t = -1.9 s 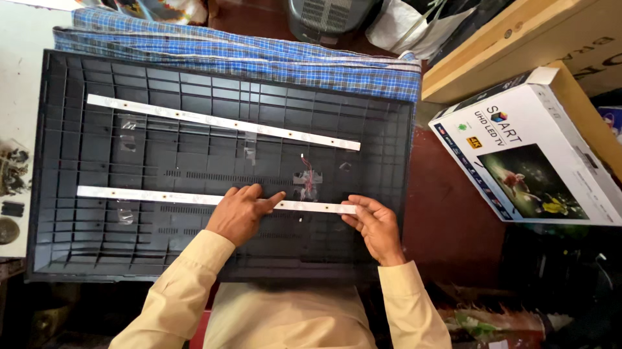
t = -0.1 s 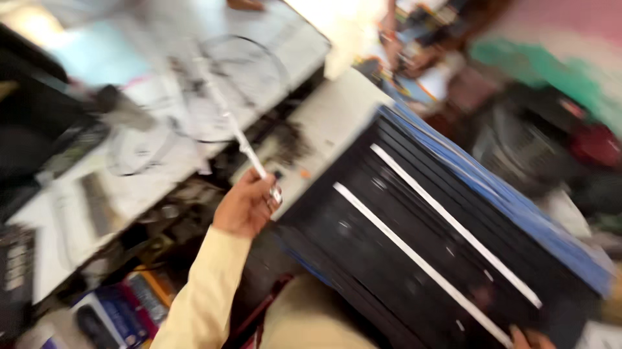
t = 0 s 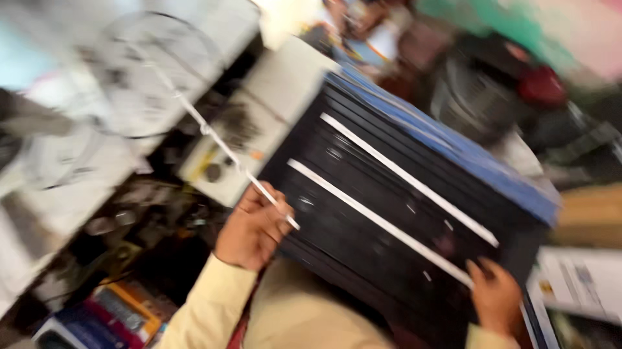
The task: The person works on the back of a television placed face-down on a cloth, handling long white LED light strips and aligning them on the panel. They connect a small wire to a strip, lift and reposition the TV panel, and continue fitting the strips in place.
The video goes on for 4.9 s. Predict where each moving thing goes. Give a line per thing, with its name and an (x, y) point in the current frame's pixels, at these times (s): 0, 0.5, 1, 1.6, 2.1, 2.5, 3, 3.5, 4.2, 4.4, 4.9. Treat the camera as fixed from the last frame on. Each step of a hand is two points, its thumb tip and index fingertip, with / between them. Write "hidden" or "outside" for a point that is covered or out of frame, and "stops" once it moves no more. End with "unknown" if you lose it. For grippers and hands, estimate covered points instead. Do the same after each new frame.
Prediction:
narrow white LED strip with round lenses: (214, 137) (379, 197) (394, 217) (406, 220) (426, 189) (454, 222) (398, 216) (413, 224) (449, 225) (451, 224) (493, 231)
left hand: (281, 210)/(270, 200) (469, 262)/(469, 263) (430, 242)/(433, 230) (429, 234)/(434, 223) (442, 198)/(452, 199) (448, 223)/(457, 224) (412, 236)/(415, 229) (420, 238)/(434, 234) (436, 237)/(461, 239) (439, 235)/(461, 239) (448, 256)/(456, 253)
right hand: (472, 264)/(479, 262) (492, 280)/(484, 271) (497, 287)/(490, 283) (504, 291)/(499, 286) (479, 292)/(478, 278) (543, 277)/(591, 274) (480, 287)/(483, 276) (483, 303)/(486, 293) (483, 323)/(487, 309) (483, 324)/(487, 310) (478, 322)/(483, 312)

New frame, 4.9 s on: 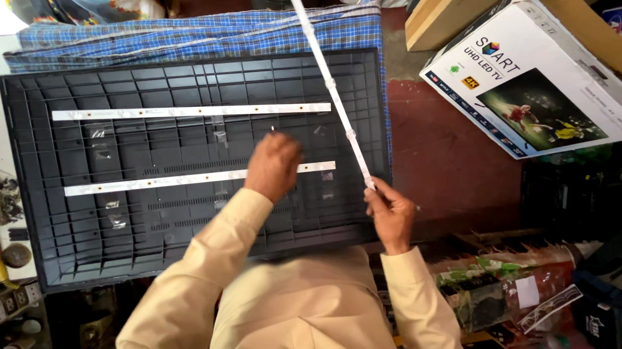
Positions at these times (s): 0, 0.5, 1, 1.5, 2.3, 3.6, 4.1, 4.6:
wide flat white LED strip: (202, 178) (201, 173) (172, 177) (167, 182) (171, 183) (193, 184) (193, 186) (200, 185)
narrow white LED strip with round lenses: (333, 94) (329, 79) outside outside outside (326, 28) (328, 32) (328, 48)
left hand: (298, 156)/(301, 148) (319, 161)/(319, 149) (315, 145)/(315, 130) (314, 148)/(315, 131) (315, 151)/(316, 134) (320, 162)/(322, 147) (320, 165)/(323, 151) (322, 169)/(325, 155)
right hand: (367, 190)/(369, 177) (349, 185)/(352, 171) (347, 156)/(356, 138) (346, 157)/(353, 139) (347, 159)/(354, 139) (347, 171)/(355, 154) (350, 175)/(357, 157) (348, 177)/(355, 161)

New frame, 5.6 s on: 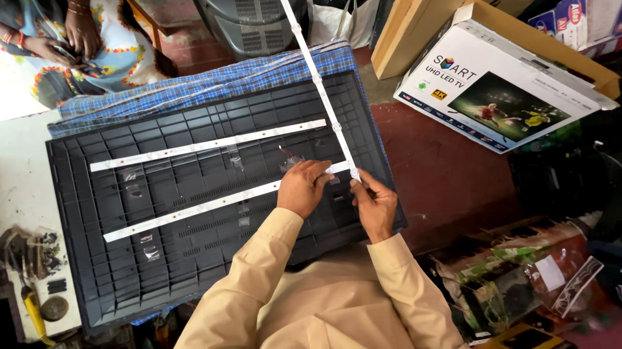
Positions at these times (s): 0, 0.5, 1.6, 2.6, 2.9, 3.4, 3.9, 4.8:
wide flat white LED strip: (229, 200) (229, 201) (226, 204) (233, 198) (243, 179) (239, 166) (233, 164) (194, 155)
narrow white LED strip with round lenses: (320, 87) (321, 88) (320, 99) (321, 68) (301, 4) outside outside outside
left hand: (330, 176)/(329, 166) (330, 177)/(330, 167) (333, 180)/(331, 170) (335, 162)/(332, 150) (331, 132)/(328, 118) (324, 91)/(318, 73) (314, 87)/(307, 70) (333, 108)/(336, 81)
right hand: (353, 182)/(355, 168) (355, 183)/(356, 169) (360, 186)/(361, 172) (359, 172)/(361, 157) (368, 135)/(373, 117) (366, 79)/(368, 54) (359, 79)/(361, 56) (378, 74)/(381, 48)

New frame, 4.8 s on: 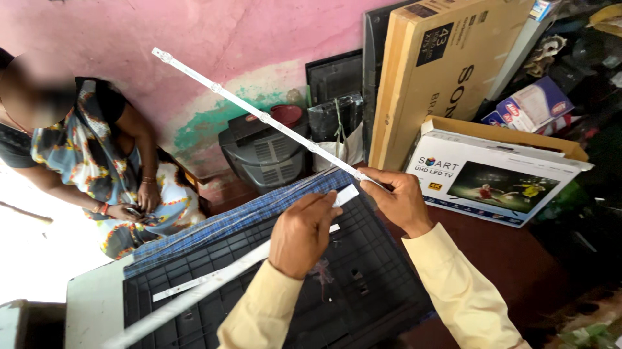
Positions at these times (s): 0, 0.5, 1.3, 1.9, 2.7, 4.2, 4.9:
wide flat white LED strip: (249, 260) (193, 129) (310, 112) (315, 149) (298, 154) (252, 178) (225, 194)
narrow white LED strip with round lenses: (267, 119) (264, 143) (241, 251) (249, 283) (248, 298) (218, 340) outside
left hand: (336, 212)/(334, 195) (338, 209)/(330, 215) (326, 229)/(327, 237) (325, 252)/(327, 256) (313, 252)/(319, 254) (293, 271)/(297, 276) (276, 290)/(278, 295)
right hand: (364, 185)/(361, 169) (365, 205)/(361, 190) (353, 252)/(344, 241) (351, 270)/(340, 258) (348, 279)/(337, 270) (318, 296)/(307, 289) (301, 315)/(288, 308)

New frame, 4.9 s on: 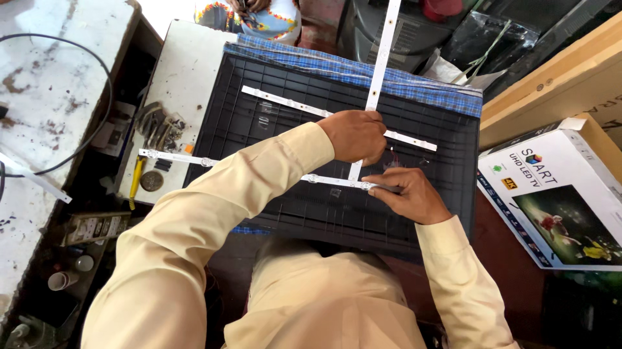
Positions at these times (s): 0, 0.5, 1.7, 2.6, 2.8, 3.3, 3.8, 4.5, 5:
wide flat white LED strip: (389, 27) (385, 29) (383, 27) (391, 30) (393, 31) (404, 61) (429, 70) (447, 38) (454, 46)
narrow white LED strip with round lenses: (263, 172) (259, 173) (258, 172) (263, 171) (263, 170) (286, 156) (325, 144) (373, 113) (364, 120)
left hand: (361, 157)/(360, 163) (359, 159)/(356, 164) (357, 158)/(356, 165) (360, 159)/(358, 165) (363, 160)/(360, 166) (383, 153)/(381, 161) (405, 147)/(403, 155) (432, 117)/(436, 125) (438, 132)/(435, 137)
right hand: (372, 193)/(365, 179) (368, 195)/(361, 181) (367, 194)/(359, 180) (370, 196)/(363, 182) (371, 195)/(365, 182) (388, 192)/(385, 178) (421, 195)/(418, 182) (452, 185)/(454, 169) (447, 189)/(448, 173)

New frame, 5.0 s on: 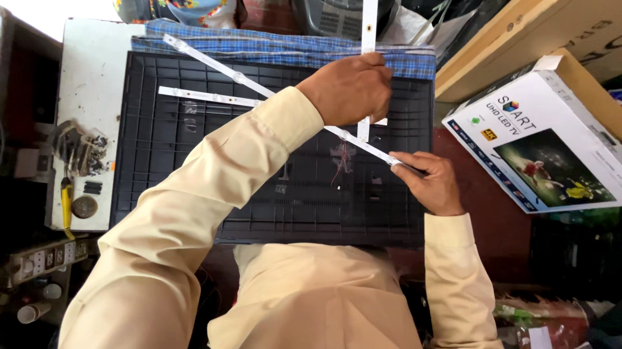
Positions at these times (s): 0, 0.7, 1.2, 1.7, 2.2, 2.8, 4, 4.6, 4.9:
wide flat white LED strip: (370, 10) (381, 18) (383, 7) (392, 18) (394, 27) (196, 108) (315, 36) (181, 3) (135, 14)
narrow white LED strip with round lenses: (295, 108) (272, 110) (277, 105) (281, 107) (314, 94) (409, 84) (268, 169) (162, 187) (138, 202)
left hand: (369, 113)/(368, 119) (372, 128)/(369, 135) (375, 123)/(371, 130) (381, 127)/(376, 134) (391, 128)/(382, 133) (270, 218)/(271, 222) (335, 142)/(335, 149) (249, 133)/(244, 140) (222, 139)/(220, 148)
right hand: (394, 170)/(393, 153) (383, 172)/(381, 154) (387, 169)/(386, 151) (391, 171)/(390, 153) (403, 169)/(406, 155) (430, 175)/(433, 163) (369, 198)/(369, 183) (287, 176)/(279, 161) (261, 180)/(251, 164)

